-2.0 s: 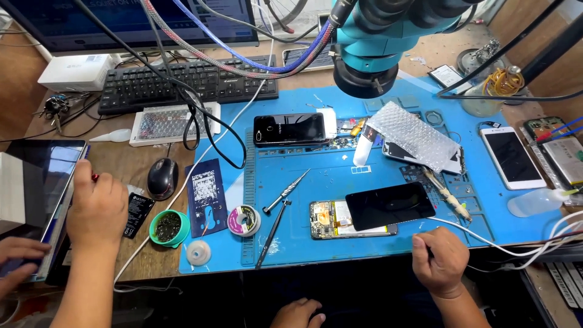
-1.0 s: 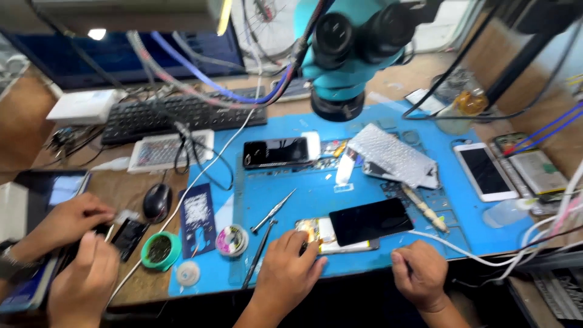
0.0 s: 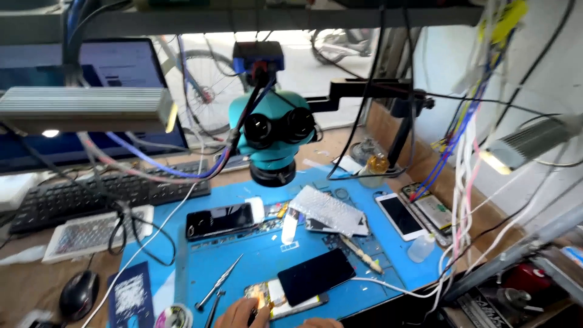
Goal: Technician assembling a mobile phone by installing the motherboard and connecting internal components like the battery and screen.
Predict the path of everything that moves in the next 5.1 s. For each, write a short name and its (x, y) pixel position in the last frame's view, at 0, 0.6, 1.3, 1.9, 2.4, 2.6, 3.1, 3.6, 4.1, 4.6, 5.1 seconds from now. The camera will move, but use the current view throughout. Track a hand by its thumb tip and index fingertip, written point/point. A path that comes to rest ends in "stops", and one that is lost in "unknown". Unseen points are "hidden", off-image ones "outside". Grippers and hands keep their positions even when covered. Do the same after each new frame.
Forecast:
left hand: (274, 326)/(270, 303) (260, 321)/(260, 307) (251, 327)/(257, 304) (252, 327)/(257, 306) (257, 326)/(259, 312) (260, 326)/(260, 308) (262, 323)/(264, 308) (263, 324)/(264, 308) (264, 324)/(266, 306) (267, 323)/(270, 303) (269, 322)/(270, 303)

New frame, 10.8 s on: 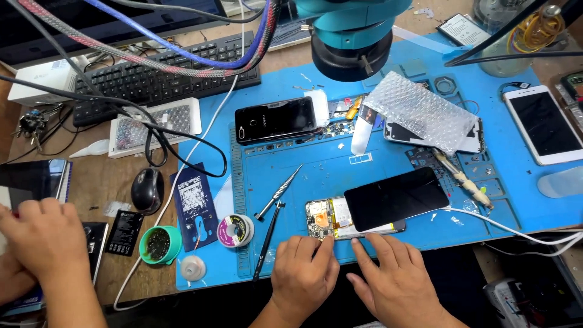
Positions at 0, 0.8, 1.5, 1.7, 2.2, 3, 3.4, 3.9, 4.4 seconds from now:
left hand: (330, 249)/(331, 237) (330, 249)/(329, 238) (329, 250)/(329, 237) (330, 249)/(330, 236) (331, 249)/(331, 236) (332, 249)/(329, 237) (332, 249)/(329, 237) (331, 248)/(330, 237) (365, 234)/(356, 200)
right hand: (349, 275)/(355, 243) (347, 273)/(354, 242) (347, 270)/(354, 240) (347, 270)/(355, 240) (348, 272)/(353, 241) (349, 270)/(354, 240) (349, 271)/(354, 240) (351, 273)/(353, 241) (366, 280)/(363, 257)

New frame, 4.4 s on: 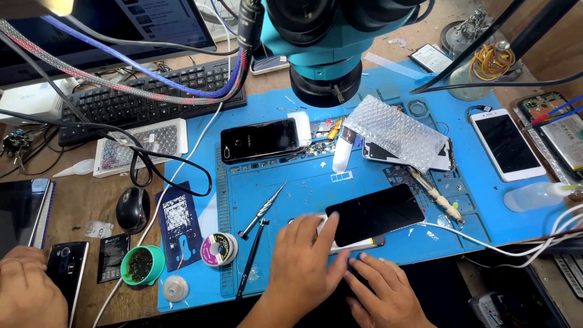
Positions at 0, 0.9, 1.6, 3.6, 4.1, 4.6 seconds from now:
black phone display panel: (375, 215) (393, 223) (379, 212) stops
left hand: (344, 250)/(335, 218) (365, 252)/(355, 224) (359, 245)/(351, 208) (325, 235)/(323, 214) (306, 264)/(297, 276) (312, 259)/(302, 274)
right hand: (347, 296)/(345, 273) (350, 293)/(348, 275) (348, 296)/(346, 276) (351, 267)/(345, 262) (352, 296)/(347, 277) (356, 290)/(344, 281)

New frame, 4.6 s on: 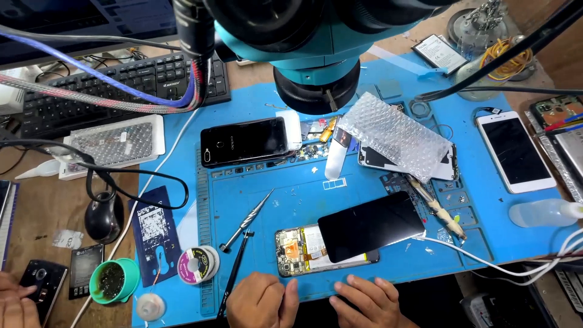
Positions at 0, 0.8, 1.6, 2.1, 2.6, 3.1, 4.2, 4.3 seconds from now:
black phone display panel: (371, 227) (371, 227) (371, 227) (371, 227) (371, 227) (378, 231) (304, 184) (303, 185)
left hand: (295, 280)/(284, 295) (292, 297)/(278, 309) outside (5, 283)/outside outside outside (314, 217)/(278, 185) (316, 216)/(278, 181)
right hand: (342, 309)/(330, 299) (338, 308)/(330, 301) (333, 310)/(329, 303) (335, 318)/(330, 314) (330, 323)/(327, 315) (338, 305)/(334, 301) (337, 319)/(335, 317) (337, 320)/(335, 317)

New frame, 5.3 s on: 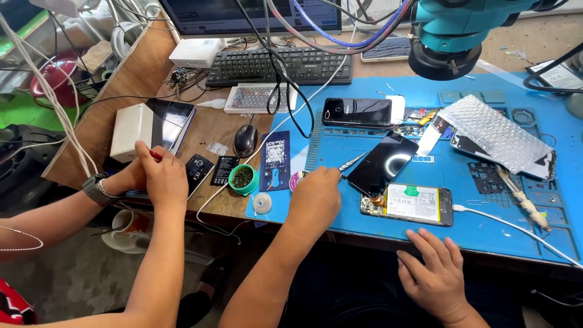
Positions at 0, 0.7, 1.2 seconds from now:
silver pointed tweezers: (349, 164) (348, 164) (323, 156)
left hand: (330, 187)/(332, 188) (321, 178)/(324, 183) (317, 154)/(320, 145)

